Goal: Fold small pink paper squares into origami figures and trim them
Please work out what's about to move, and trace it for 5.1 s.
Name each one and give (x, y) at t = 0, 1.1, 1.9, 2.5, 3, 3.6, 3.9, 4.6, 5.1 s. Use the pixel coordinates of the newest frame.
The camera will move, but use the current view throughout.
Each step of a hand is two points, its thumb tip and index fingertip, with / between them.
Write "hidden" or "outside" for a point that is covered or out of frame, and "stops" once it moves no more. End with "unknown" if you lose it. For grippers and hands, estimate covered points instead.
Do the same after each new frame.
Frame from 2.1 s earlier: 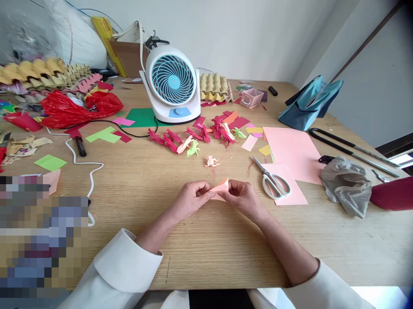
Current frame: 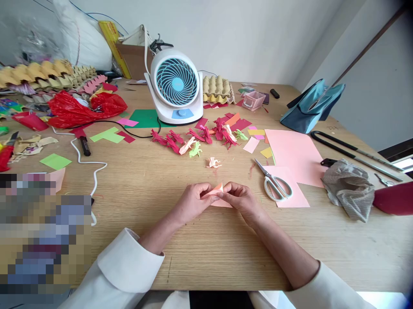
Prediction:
small folded pink paper: (219, 196) (220, 202) (222, 190) (225, 189) (224, 187) (217, 196) (215, 198) (215, 198) (212, 200)
left hand: (219, 195)/(209, 202) (216, 202)/(207, 206) (216, 191)/(210, 197) (216, 192)/(214, 197) (211, 186)/(211, 190) (208, 183)/(205, 189) (207, 183)/(203, 189) (203, 177)/(205, 183) (209, 189)/(208, 192)
right hand: (219, 192)/(223, 197) (228, 183)/(233, 191) (219, 193)/(225, 197) (221, 190)/(227, 197) (228, 186)/(236, 197) (223, 194)/(230, 199) (224, 196)/(228, 203) stops

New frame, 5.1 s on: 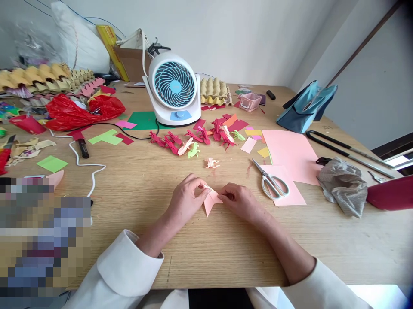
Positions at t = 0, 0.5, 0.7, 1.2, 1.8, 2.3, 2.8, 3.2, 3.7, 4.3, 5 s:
left hand: (207, 188)/(206, 192) (199, 189)/(197, 194) (203, 188)/(197, 196) (200, 199)/(206, 204) (209, 211)/(219, 204) (214, 213)/(221, 202) (213, 212)/(218, 198) (212, 213)/(216, 199) (219, 225)/(220, 198) (219, 225)/(218, 195) (213, 219)/(216, 196)
right hand: (221, 196)/(223, 202) (219, 198)/(215, 200) (220, 203)/(217, 205) (223, 210)/(217, 206) (220, 230)/(221, 240) (227, 208)/(222, 215) (227, 197)/(224, 194) (226, 198)/(224, 193) (227, 196)/(224, 193) (227, 194)/(223, 192) (225, 190)/(221, 188)

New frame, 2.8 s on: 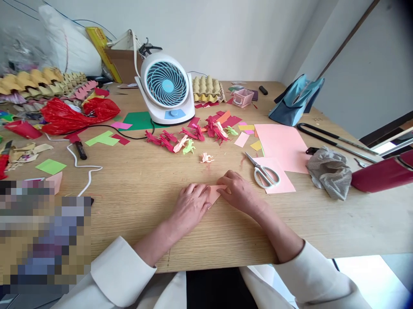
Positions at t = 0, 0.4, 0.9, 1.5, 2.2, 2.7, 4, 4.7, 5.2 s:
left hand: (208, 203)/(213, 190) (208, 204)/(211, 191) (214, 215)/(214, 190) (214, 214)/(212, 187) (209, 210)/(211, 188) (210, 210)/(211, 186) (222, 223)/(216, 191) (217, 220)/(215, 190) (213, 214)/(214, 188)
right hand: (221, 189)/(219, 186) (221, 190)/(218, 185) (222, 188)/(219, 185) (222, 185)/(218, 184) (220, 183)/(216, 181) (217, 179)/(214, 178) (223, 176)/(221, 181) (222, 175)/(220, 181) (217, 179)/(220, 182)

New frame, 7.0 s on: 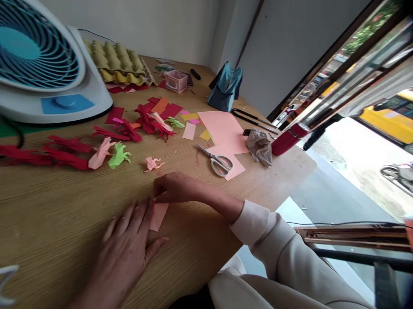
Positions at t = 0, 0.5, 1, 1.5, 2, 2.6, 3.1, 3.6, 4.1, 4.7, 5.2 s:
left hand: (165, 233)/(156, 200) (168, 238)/(155, 206) (170, 239)/(160, 211) (162, 234)/(161, 214) (156, 228)/(160, 211) (158, 225)/(157, 206) (157, 226)/(159, 206) (154, 223)/(158, 208) stops
right hand: (157, 201)/(159, 198) (169, 200)/(164, 199) (168, 203)/(169, 202) (171, 204)/(169, 203) (170, 204)/(169, 204) (168, 204)/(164, 206) (165, 209)/(158, 211) (165, 216)/(160, 216) (165, 215)/(160, 214) (166, 217)/(161, 217) (165, 218)/(161, 217)

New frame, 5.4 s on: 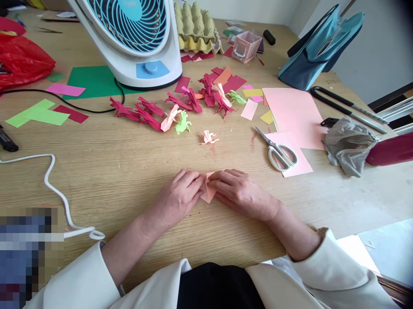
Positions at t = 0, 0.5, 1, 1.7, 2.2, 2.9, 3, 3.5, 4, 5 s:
left hand: (202, 190)/(208, 181) (199, 190)/(205, 184) (199, 190)/(208, 179) (194, 192)/(210, 179) (194, 194)/(210, 180) (196, 196)/(210, 182) stops
right hand: (215, 191)/(210, 189) (216, 192)/(212, 191) (216, 192)/(212, 192) (218, 192)/(215, 192) (219, 195)/(215, 194) (219, 195)/(216, 195) stops

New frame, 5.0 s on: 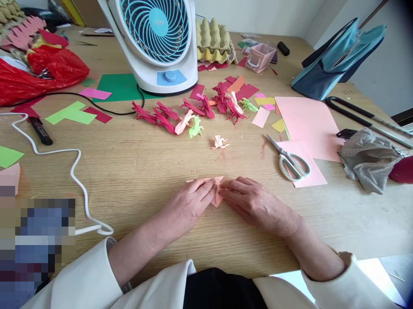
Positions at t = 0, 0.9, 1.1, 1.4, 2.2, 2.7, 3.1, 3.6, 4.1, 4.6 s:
left hand: (202, 200)/(220, 185) (205, 205)/(221, 192) (204, 207)/(221, 194) (206, 210)/(219, 200) (209, 216)/(221, 203) (201, 197)/(212, 197) (209, 192)/(203, 180) (209, 183)/(203, 184) stops
right hand: (230, 200)/(223, 202) (231, 196)/(223, 196) (228, 195)/(217, 193) (227, 195)/(218, 195) (226, 196)/(219, 196) (225, 199)/(218, 199) stops

